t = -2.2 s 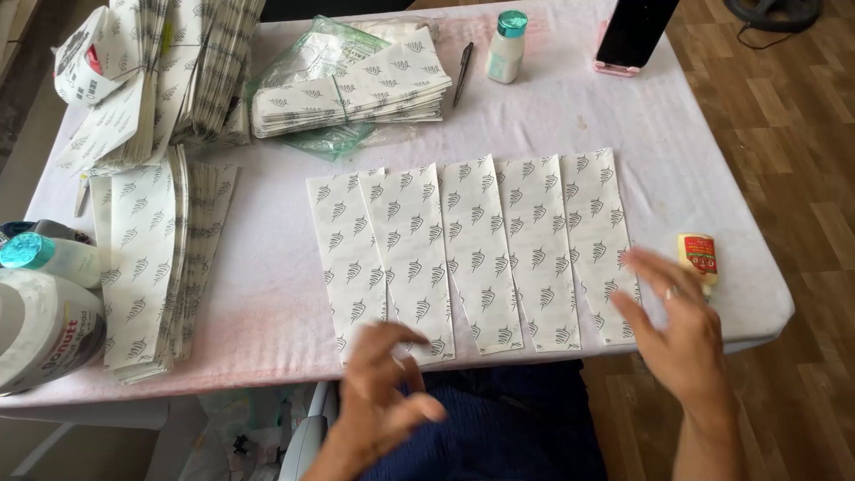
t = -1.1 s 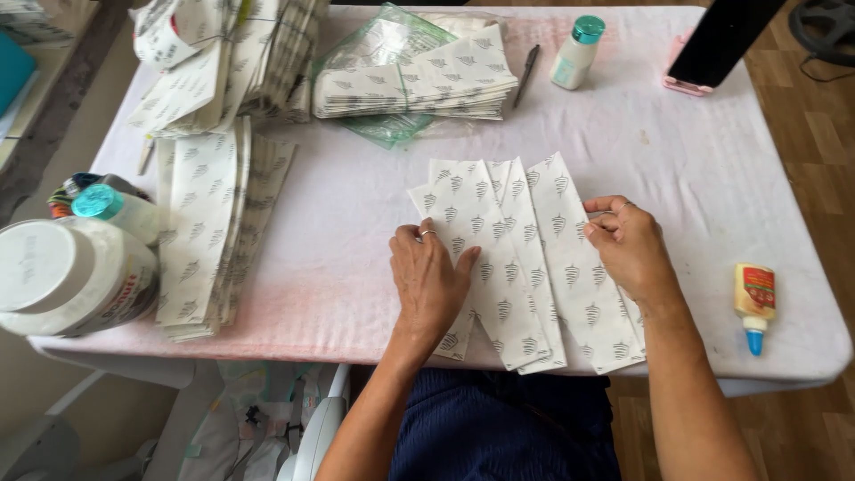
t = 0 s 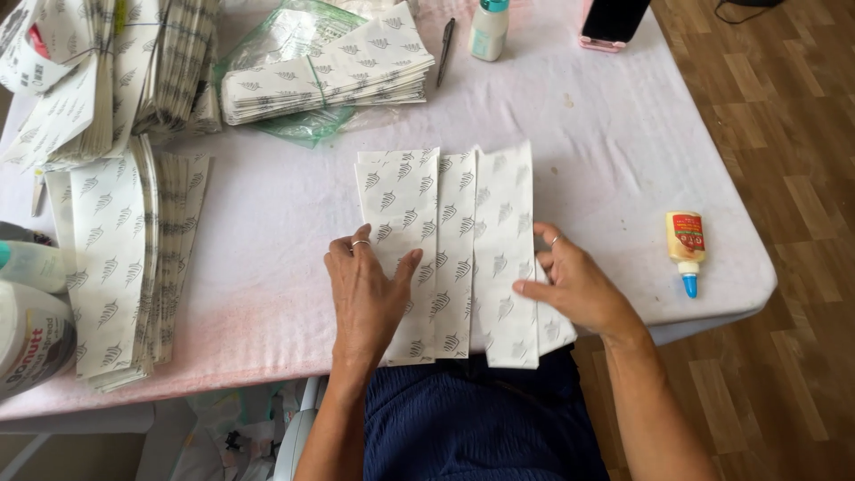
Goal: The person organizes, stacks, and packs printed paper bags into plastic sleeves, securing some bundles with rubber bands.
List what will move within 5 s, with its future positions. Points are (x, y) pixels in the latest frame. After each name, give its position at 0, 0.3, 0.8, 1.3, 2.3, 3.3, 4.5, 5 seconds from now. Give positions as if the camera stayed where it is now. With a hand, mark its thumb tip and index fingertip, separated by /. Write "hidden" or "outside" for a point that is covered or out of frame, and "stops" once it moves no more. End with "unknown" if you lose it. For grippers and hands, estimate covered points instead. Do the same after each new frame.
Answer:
small stack of printed paper bags: (454, 257) (441, 250) (376, 219) (356, 262) (396, 303) (406, 315) (450, 211) (307, 218)
thick stack of printed paper bags: (127, 261) (127, 261) (127, 261) (127, 261) (127, 261) (127, 261) (136, 251) (274, 280)
left hand: (413, 253)/(364, 235) (425, 259)/(374, 237) (364, 221)/(354, 221) (344, 246)/(327, 232) (350, 317)/(299, 259) (332, 311)/(308, 273) (166, 303)/(149, 338) (337, 301)/(305, 279)
right hand: (516, 291)/(518, 231) (474, 246)/(474, 210) (426, 258)/(401, 202) (430, 268)/(425, 255) (493, 307)/(491, 266) (525, 288)/(527, 280) (548, 259)/(559, 251) (426, 262)/(429, 250)

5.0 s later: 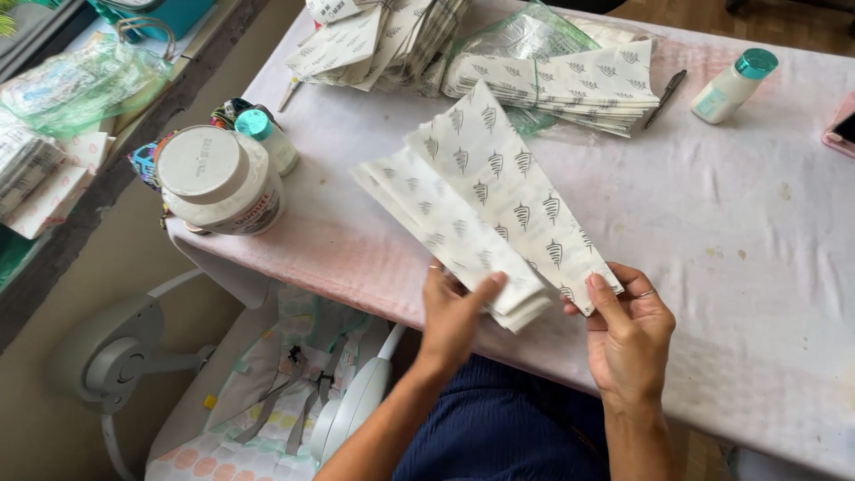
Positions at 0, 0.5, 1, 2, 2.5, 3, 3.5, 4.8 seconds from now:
small stack of printed paper bags: (514, 194) (538, 234) (577, 218) hidden hidden hidden hidden hidden
thick stack of printed paper bags: (452, 234) (509, 249) (541, 258) (581, 318) (588, 300) (592, 306) (583, 309) (580, 309)
left hand: (501, 275)/(472, 245) (551, 300)/(538, 284) (536, 273)/(517, 233) (516, 308)/(506, 228) (532, 306)/(510, 227) (531, 315)/(514, 246) (516, 323)/(506, 247) (528, 302)/(519, 244)
right hand: (593, 279)/(597, 269) (592, 314)/(607, 275) (629, 334)/(640, 280) (661, 347)/(719, 289) (577, 382)/(721, 296) (540, 356)/(685, 276) (797, 407)/(845, 306) (755, 359)/(743, 342)

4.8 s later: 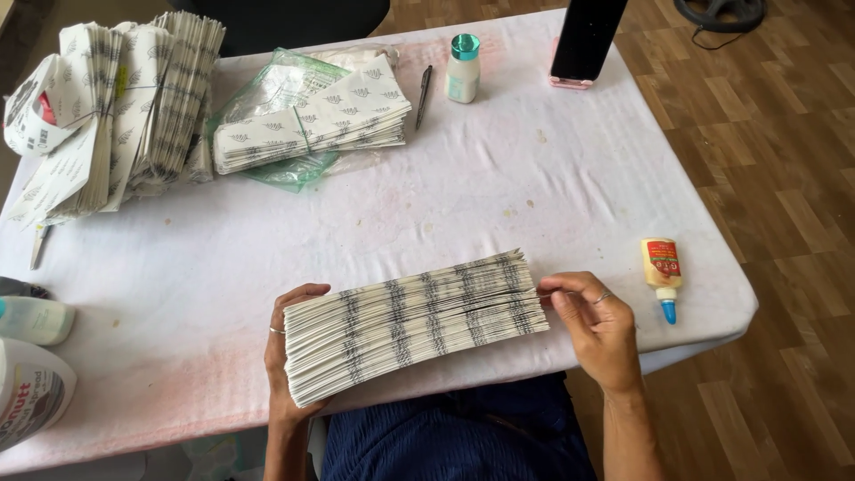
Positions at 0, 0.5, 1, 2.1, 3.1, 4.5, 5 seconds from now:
left hand: (344, 351)/(315, 299) (345, 341)/(320, 298) (337, 332)/(319, 300) (338, 330)/(321, 298) (339, 332)/(319, 299) (346, 335)/(335, 314) (348, 345)/(335, 308)
right hand: (557, 294)/(544, 283) (547, 301)/(540, 293) (540, 298)/(537, 291) (537, 305)/(534, 295) (540, 291)/(541, 281) (495, 323)/(506, 275) (457, 374)/(470, 259)

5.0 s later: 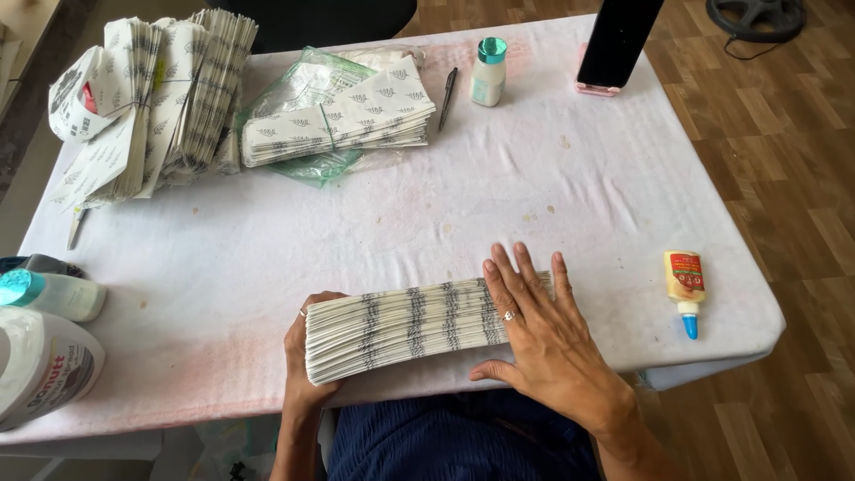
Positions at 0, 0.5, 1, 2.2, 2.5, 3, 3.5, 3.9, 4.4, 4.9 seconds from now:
thick stack of printed paper bags: (427, 323) (424, 322) (423, 327) (411, 323) (419, 322) (458, 248) (481, 221) (481, 224) (471, 284) (481, 271)
left hand: (360, 341)/(349, 304) (351, 348)/(341, 300) (351, 350)/(339, 317) (359, 340)/(340, 310) (377, 475)/(294, 322) (453, 267)/(439, 254) (462, 257)/(439, 224) (458, 254)/(439, 236) (441, 290)/(438, 273) (480, 315)/(453, 279)
right hand: (466, 376)/(485, 263) (449, 381)/(451, 272) (325, 425)/(347, 294) (492, 317)/(477, 289) (490, 310)/(476, 293) (510, 287)/(630, 214) (468, 267)/(485, 202) (475, 266)/(482, 251) (480, 280)/(505, 293) (504, 315)/(501, 289)

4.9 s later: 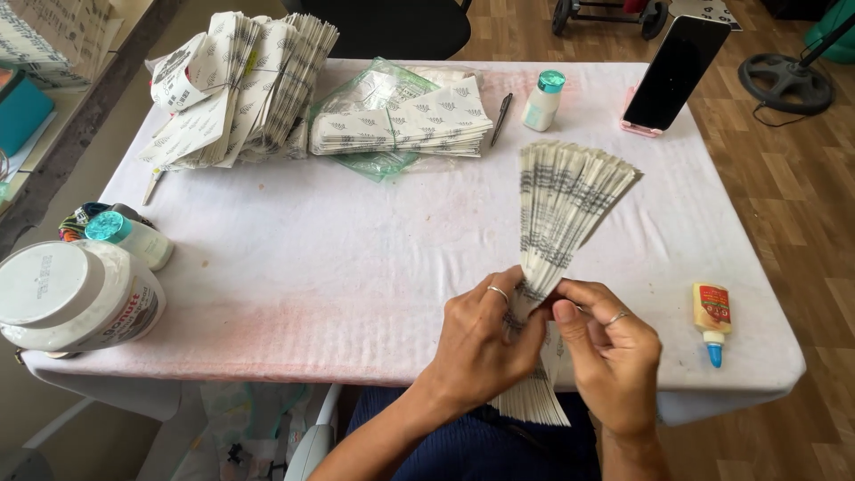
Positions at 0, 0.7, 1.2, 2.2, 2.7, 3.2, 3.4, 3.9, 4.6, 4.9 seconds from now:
thick stack of printed paper bags: (545, 267) (553, 280) (542, 280) (536, 276) (666, 285) (529, 262) (534, 260) (552, 223) (557, 223) (559, 224)
left hand: (539, 307)/(522, 270) (552, 333)/(544, 285) (538, 314)/(535, 271) (511, 291)/(515, 266) (463, 256)/(481, 235) (489, 264)/(506, 241) (529, 273)/(512, 241) (525, 272)/(510, 207) (535, 274)/(503, 203) (529, 269)/(494, 205)
right hand: (562, 309)/(559, 287) (553, 316)/(555, 286) (542, 304)/(543, 279) (543, 286)/(543, 274) (712, 314)/(706, 260) (559, 262)/(558, 237) (568, 264)/(570, 239) (551, 278)/(561, 229) (542, 267)/(583, 209) (543, 255)/(557, 211)

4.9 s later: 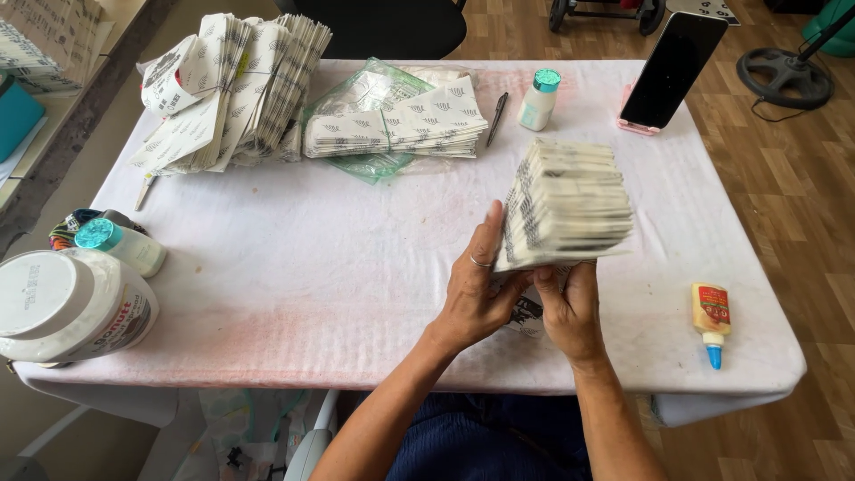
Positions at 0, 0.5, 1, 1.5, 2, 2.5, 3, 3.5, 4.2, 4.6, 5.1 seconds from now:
thick stack of printed paper bags: (558, 227) (511, 282) (494, 323) (490, 270) (503, 271) (496, 263) (510, 271) (513, 238) (508, 222) (462, 174) (462, 174)
left hand: (529, 272)/(492, 208) (528, 308)/(509, 254) (430, 239)/(412, 206) (404, 263)/(366, 203) (444, 302)/(447, 231) (432, 292)/(441, 251) (419, 277)/(442, 256) (430, 232)/(423, 217) (277, 114)/(255, 73) (170, 43)/(137, 33) (102, 21)/(128, 62)
right hand: (542, 258)/(556, 213) (528, 305)/(535, 290) (522, 332)/(520, 304) (576, 281)/(592, 264) (572, 260)/(540, 251) (514, 304)/(520, 200) (558, 276)/(564, 250) (566, 234)/(566, 221) (535, 215)/(532, 196) (372, 119)/(365, 110) (254, 79)/(271, 88)

